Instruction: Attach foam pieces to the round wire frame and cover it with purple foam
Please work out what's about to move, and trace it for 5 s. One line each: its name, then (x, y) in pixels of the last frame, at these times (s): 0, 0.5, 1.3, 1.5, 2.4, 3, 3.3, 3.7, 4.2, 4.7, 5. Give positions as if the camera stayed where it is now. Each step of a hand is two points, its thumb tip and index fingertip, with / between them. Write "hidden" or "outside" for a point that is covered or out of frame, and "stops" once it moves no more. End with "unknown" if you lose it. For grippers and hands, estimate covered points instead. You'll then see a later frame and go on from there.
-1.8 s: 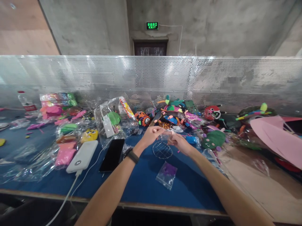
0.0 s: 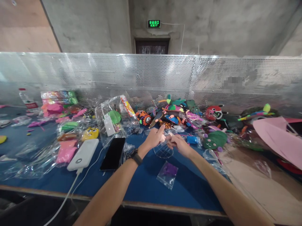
small clear plastic bag: (168, 137) (169, 132) (168, 132) (167, 132) (168, 131) (168, 133) (168, 132) (167, 134) (170, 131) stops
pale pink foam piece: (163, 138) (157, 131) (154, 130) (154, 130) (159, 132) (159, 133) (158, 132) stops
left hand: (165, 125)/(161, 141) (154, 119)/(159, 127) (153, 118)/(155, 131) (154, 119)/(155, 130) (170, 133)/(170, 134) (171, 137)/(164, 140) (169, 136)/(165, 135) (166, 138)/(166, 130) (167, 131)/(166, 133) (170, 133)/(170, 133) (168, 135)/(167, 135)
right hand: (170, 140)/(173, 144) (174, 136)/(166, 133) (172, 136)/(163, 129) (172, 135)/(163, 129) (172, 132)/(162, 131) (169, 136)/(162, 135) (167, 135)/(161, 133) (166, 140)/(158, 138) (173, 133)/(165, 129) (171, 134)/(176, 139) (172, 136)/(184, 141)

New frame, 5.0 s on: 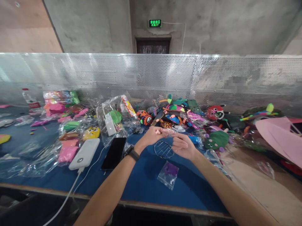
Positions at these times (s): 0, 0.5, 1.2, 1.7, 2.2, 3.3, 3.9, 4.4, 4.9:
left hand: (169, 135)/(168, 135) (169, 135)/(169, 129) (169, 132)/(170, 131) (167, 132)/(166, 135) (165, 131)/(163, 136) (162, 124)/(158, 133) (161, 126)/(159, 126) (163, 125)/(164, 130) (167, 131)/(167, 132)
right hand: (173, 136)/(185, 141) (169, 138)/(163, 140) (174, 133)/(167, 135) (170, 139)/(163, 139) (171, 139)/(167, 141) (171, 139)/(166, 141) (171, 138)/(167, 141) (172, 137)/(164, 136) (172, 132)/(168, 132)

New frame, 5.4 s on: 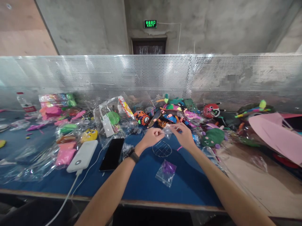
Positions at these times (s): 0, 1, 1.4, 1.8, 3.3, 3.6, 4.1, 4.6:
small clear plastic bag: (168, 132) (168, 132) (164, 135) (163, 134) (164, 141) (163, 136) (166, 134) (165, 134)
left hand: (165, 135)/(162, 139) (166, 131)/(165, 129) (163, 132)/(164, 128) (162, 132)/(165, 128) (163, 136)/(164, 135) (161, 126)/(161, 129) (167, 134)/(164, 130) (167, 133)/(164, 124)
right hand: (172, 128)/(170, 127) (169, 130)/(167, 130) (168, 130)/(166, 131) (166, 132)/(165, 131) (170, 135)/(168, 138) (169, 131)/(166, 133) (170, 128)/(167, 129) (168, 132)/(163, 131)

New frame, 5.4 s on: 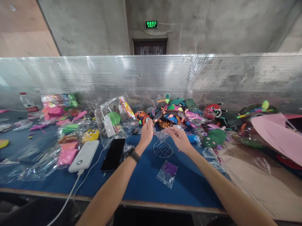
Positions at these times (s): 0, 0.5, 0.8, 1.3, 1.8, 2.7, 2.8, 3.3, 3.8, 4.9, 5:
small clear plastic bag: (162, 135) (162, 139) (167, 142) (175, 136) (181, 131) hidden hidden hidden hidden hidden hidden
clear bag with purple foam: (168, 174) (168, 174) (168, 174) (168, 174) (168, 174) (164, 134) (164, 132) (164, 133) (163, 132) (160, 135) (160, 135)
right hand: (168, 131)/(166, 130) (166, 135)/(164, 135) (167, 136)/(166, 130) (168, 143)/(165, 144) (179, 132)/(178, 131) (167, 135)/(170, 139) (168, 133)/(172, 137) (167, 133)/(168, 136) (165, 134)/(165, 136) (165, 139)/(162, 135) (163, 142)/(161, 135)

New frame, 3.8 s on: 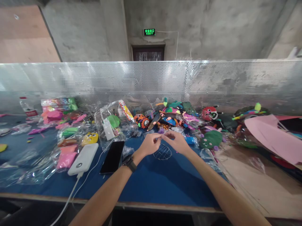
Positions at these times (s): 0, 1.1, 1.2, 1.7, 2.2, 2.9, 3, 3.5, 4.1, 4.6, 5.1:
pale pink foam piece: hidden hidden hidden hidden (159, 142) (160, 139) (159, 138) (163, 140) (168, 143) stops
left hand: (162, 138)/(167, 136) (156, 130)/(157, 136) (154, 127)/(155, 134) (161, 132)/(163, 138) (158, 128)/(157, 135) (160, 131)/(160, 134) (158, 131)/(159, 135) (161, 134)/(161, 138) (162, 141)/(160, 145) (160, 141)/(157, 145) (161, 142)/(158, 146)
right hand: (164, 136)/(163, 138) (164, 141)/(161, 137) (162, 144)/(160, 137) (157, 152)/(153, 136) (160, 146)/(159, 138) (159, 143)/(157, 133) (160, 142)/(158, 135) (167, 137)/(169, 136) (165, 141)/(166, 145) stops

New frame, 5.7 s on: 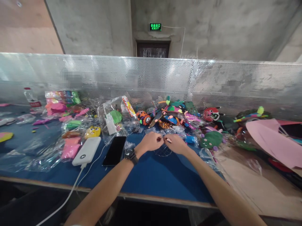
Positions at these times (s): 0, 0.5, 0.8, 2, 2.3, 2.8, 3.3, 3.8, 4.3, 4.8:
clear bag with purple foam: (163, 136) (162, 135) (163, 134) (163, 134) (163, 132) (162, 128) (164, 129) (165, 132) (167, 136) (167, 137)
left hand: (162, 139)/(159, 144) (162, 140)/(158, 144) (162, 138)/(158, 142) (161, 138)/(156, 140) (162, 136)/(158, 140) (159, 129)/(159, 127) (162, 130)/(163, 130) (163, 132)/(163, 137) (168, 137)/(169, 132) (168, 140)/(167, 139)
right hand: (166, 140)/(165, 144) (165, 140)/(164, 143) (166, 138)/(166, 142) (167, 138)/(168, 141) (165, 135)/(165, 136) (170, 131)/(164, 130) (167, 131)/(168, 135) (166, 133)/(167, 137) (169, 133)/(169, 140) (169, 131)/(169, 138)

